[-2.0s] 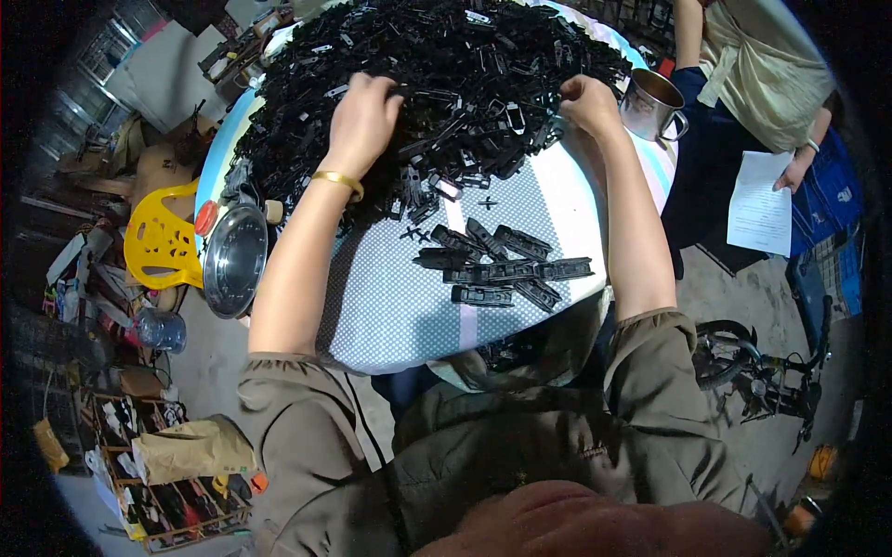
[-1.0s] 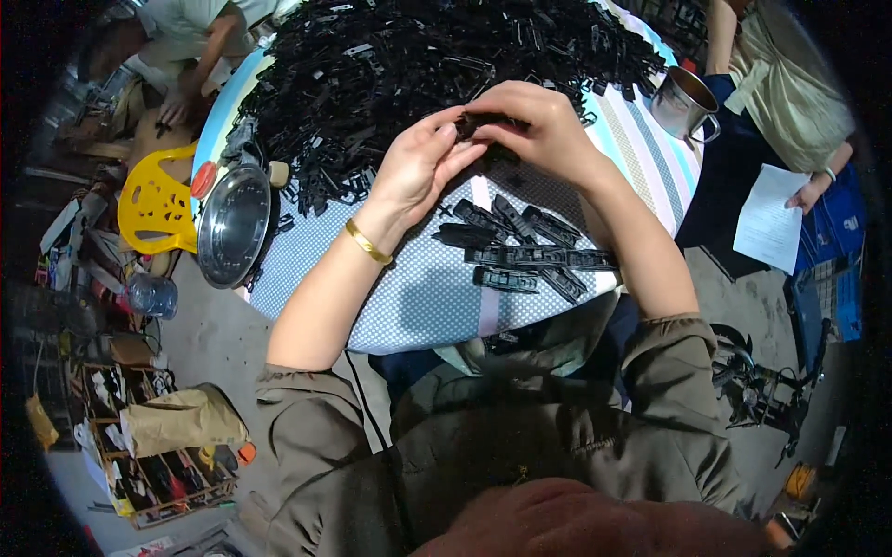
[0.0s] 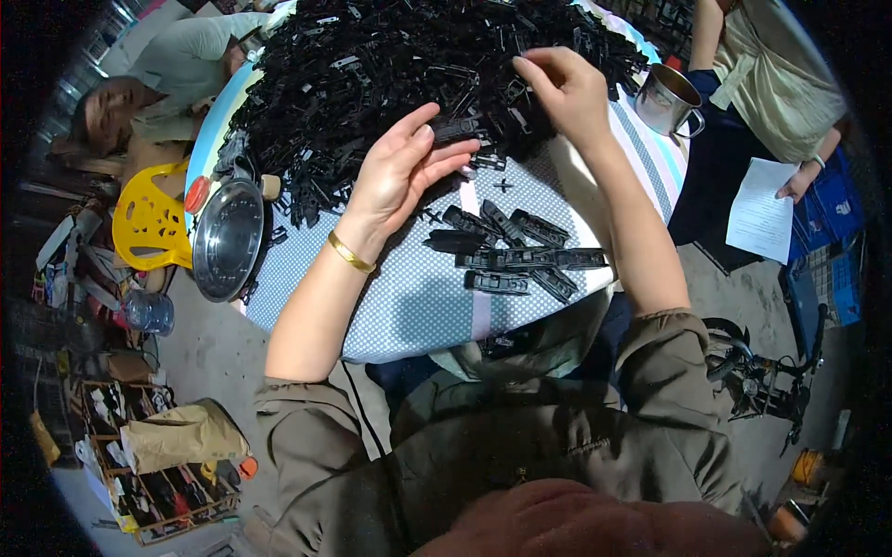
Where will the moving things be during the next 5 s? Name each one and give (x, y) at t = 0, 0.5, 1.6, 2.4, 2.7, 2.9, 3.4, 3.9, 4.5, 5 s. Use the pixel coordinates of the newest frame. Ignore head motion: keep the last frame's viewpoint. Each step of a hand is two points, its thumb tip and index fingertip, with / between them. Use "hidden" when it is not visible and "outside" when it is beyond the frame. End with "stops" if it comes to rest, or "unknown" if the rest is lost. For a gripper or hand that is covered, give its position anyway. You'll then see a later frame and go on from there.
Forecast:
black plastic buckle body: (454, 130) (453, 134) (447, 130) (509, 196) stops
black plastic buckle body: hidden hidden hidden hidden hidden hidden (404, 108) (428, 141) (438, 133) (439, 141)
left hand: (427, 126)/(437, 110) (426, 132)/(444, 121) (442, 135)/(440, 108) (417, 84)/(401, 74) (392, 86)/(388, 67) (397, 91)/(388, 60) (404, 117)/(401, 98) (438, 144)/(440, 123) (428, 132)/(439, 114) (425, 136)/(442, 127)
right hand: (512, 80)/(521, 66) (509, 98)/(516, 70) (466, 137)/(451, 122) (568, 77)/(573, 75) (587, 77)/(586, 64) (575, 88)/(565, 69) (586, 90)/(589, 88) (473, 138)/(466, 125) (468, 140)/(459, 125) (464, 145)/(456, 131)

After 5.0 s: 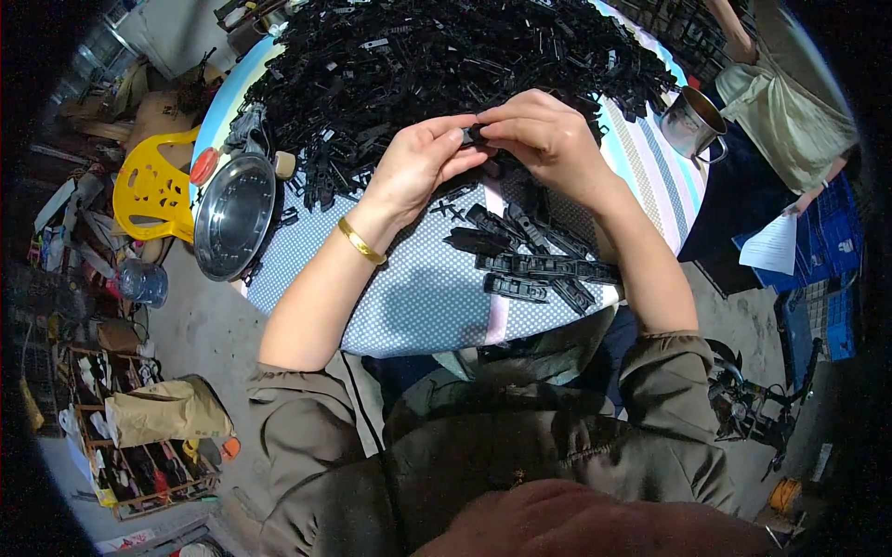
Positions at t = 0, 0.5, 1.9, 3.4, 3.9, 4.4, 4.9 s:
black plastic buckle body: (472, 136) (467, 132) (473, 133) (471, 130) (508, 223) (518, 232) (518, 232)
black plastic buckle body: hidden hidden hidden hidden hidden (542, 92) (494, 140)
left hand: (459, 129)/(475, 122) (457, 124)/(476, 113) (456, 130)/(476, 124) (467, 133)/(468, 104) (520, 230)/(543, 214) (474, 129)/(499, 135) (461, 133)/(475, 125)
right hand: (499, 144)/(494, 129) (496, 141)/(481, 121) (496, 138)/(490, 117) (498, 147)/(488, 140) (603, 123)/(582, 105) (569, 94)/(564, 77) (606, 144)/(605, 131)

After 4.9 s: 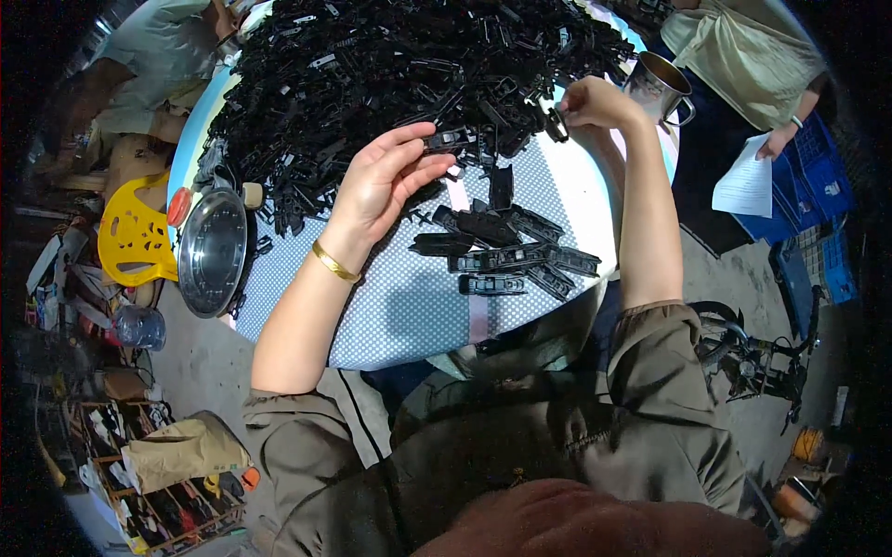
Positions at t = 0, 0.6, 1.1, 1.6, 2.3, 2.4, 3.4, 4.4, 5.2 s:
black plastic buckle body: (449, 139) (428, 120) (429, 132) (437, 140) (431, 131) (431, 131) (438, 140) (424, 134) (483, 233)
left hand: (414, 139)/(428, 128) (399, 127)/(412, 112) (418, 140)/(422, 117) (420, 139)/(422, 119) (402, 135)/(415, 119) (405, 134)/(417, 120) (413, 140)/(428, 124) (422, 140)/(420, 113) (493, 165)/(498, 148)
right hand: (568, 124)/(566, 111) (470, 102)/(472, 100) (446, 131)/(462, 124) (538, 91)/(559, 98) (555, 93)/(556, 90) (555, 85)/(556, 80) (461, 146)/(440, 120) (441, 144)/(431, 124) (521, 70)/(518, 49)

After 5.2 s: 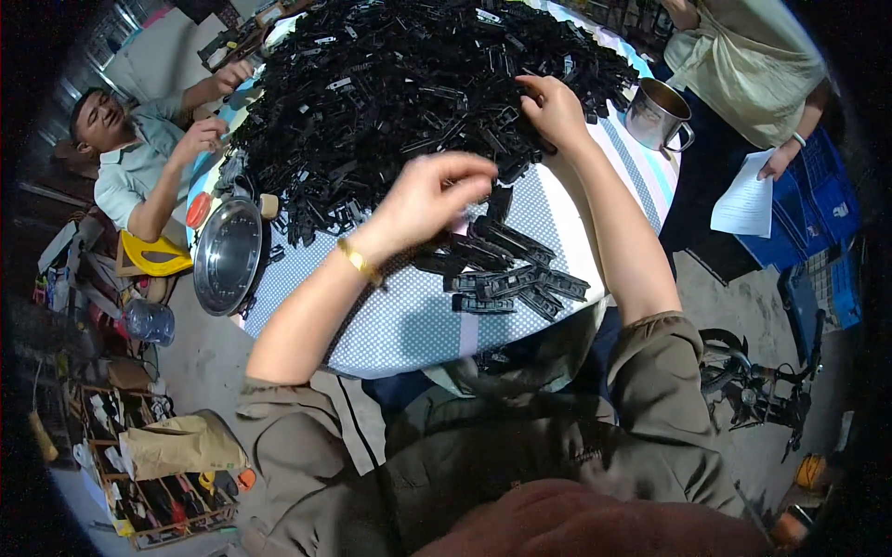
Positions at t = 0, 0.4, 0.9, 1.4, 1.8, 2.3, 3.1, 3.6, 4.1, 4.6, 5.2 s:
black plastic buckle body: hidden hidden hidden (421, 137) (428, 143) (432, 148) (441, 146) (445, 151) (440, 148) (432, 151) (508, 244)
left hand: (488, 190)/(494, 173) (492, 86)/(489, 79) (442, 43)/(428, 43) (422, 143)/(420, 124) (428, 154)/(424, 132) (413, 144)/(426, 127) (418, 149)/(427, 133) (425, 155)/(434, 136) (435, 160)/(437, 139) (427, 155)/(427, 123) (492, 251)/(509, 223)
right hand: (524, 97)/(521, 76) (522, 101)/(530, 88) (528, 90)/(529, 77) (522, 82)/(522, 72) (463, 146)/(452, 132) (453, 157)/(436, 138) (559, 142)/(562, 131) (460, 149)/(456, 134) (455, 150)/(456, 138) (452, 157)/(437, 141) (542, 126)/(533, 109)

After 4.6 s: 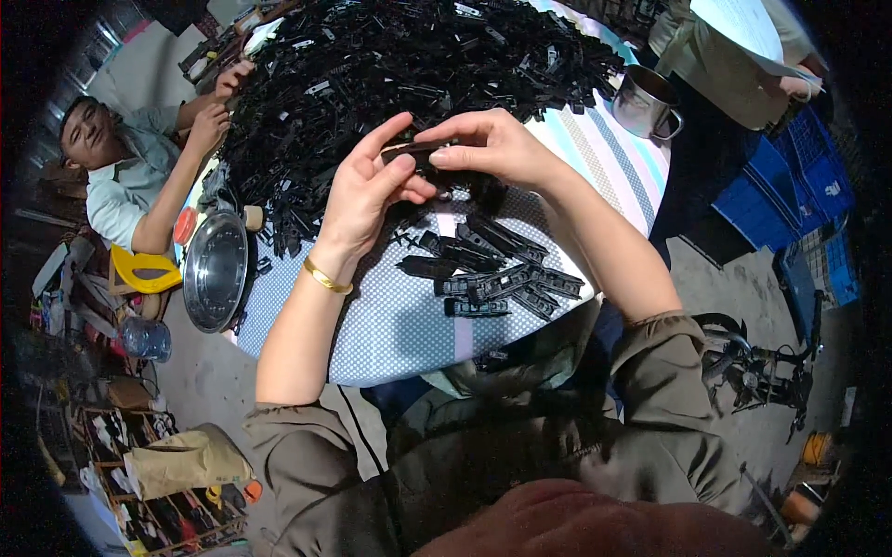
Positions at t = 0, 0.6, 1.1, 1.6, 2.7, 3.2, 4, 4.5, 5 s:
black plastic buckle body: (415, 152) (498, 243) (516, 246) (516, 246) hidden hidden hidden hidden hidden
black plastic buckle body: hidden hidden (483, 90) (433, 151) (423, 163) (422, 153) (436, 159) (431, 160) (421, 159)
left hand: (409, 157)/(408, 123) (482, 252)/(498, 222) (430, 160)/(433, 143) (407, 152)/(419, 145) (408, 160)/(424, 151) (395, 149)/(408, 131) (408, 158)/(425, 146) (413, 162)/(426, 149) (412, 163)/(414, 140)
right hand: (435, 157)/(419, 142) (527, 119)/(517, 102) (500, 102)/(504, 87) (508, 152)/(519, 133) (448, 169)/(436, 151) (471, 95)/(461, 86) (494, 115)/(482, 94) (445, 150)/(438, 140) (439, 156)/(435, 147)

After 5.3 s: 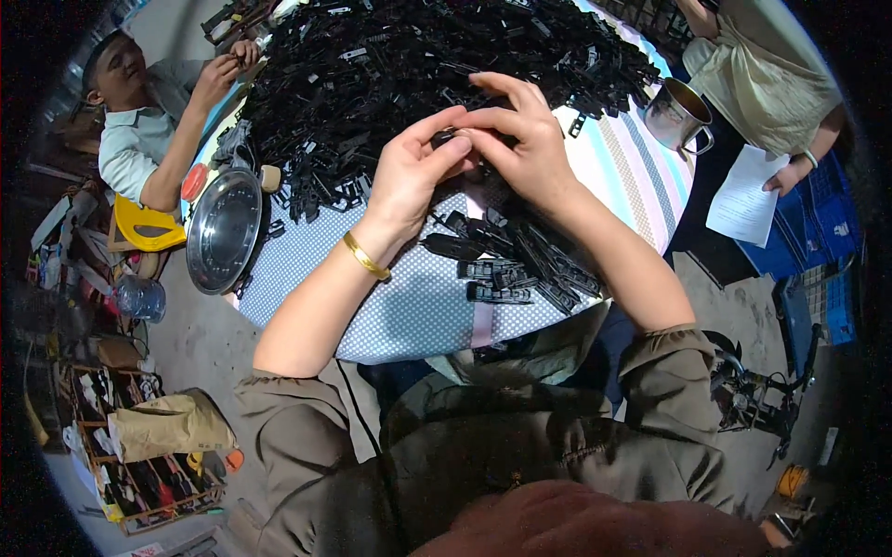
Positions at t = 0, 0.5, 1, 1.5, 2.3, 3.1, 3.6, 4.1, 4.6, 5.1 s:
black plastic buckle body: (450, 135) (464, 123) (497, 221) (506, 236) stops
black plastic buckle body: hidden hidden hidden hidden hidden (459, 97) (461, 116) (470, 126) (465, 129) (473, 123)
small black plastic lever: hidden hidden hidden hidden (580, 74) (494, 98) (491, 101) (488, 114) hidden hidden
left hand: (465, 139)/(461, 111) (457, 130)/(459, 94) (519, 222)/(531, 210) (532, 143)/(542, 124) (516, 59)/(506, 54) (458, 101)/(467, 85) (451, 114)/(460, 98) (462, 123)/(469, 114) (463, 129)/(463, 117) (458, 119)/(467, 110)
right hand: (476, 133)/(470, 115) (490, 128)/(476, 115) (583, 136)/(570, 119) (576, 111)/(574, 93) (574, 79)/(577, 61) (494, 110)/(491, 89) (496, 111)/(490, 88) (488, 124)/(484, 100) (504, 110)/(508, 94) (491, 123)/(484, 102)

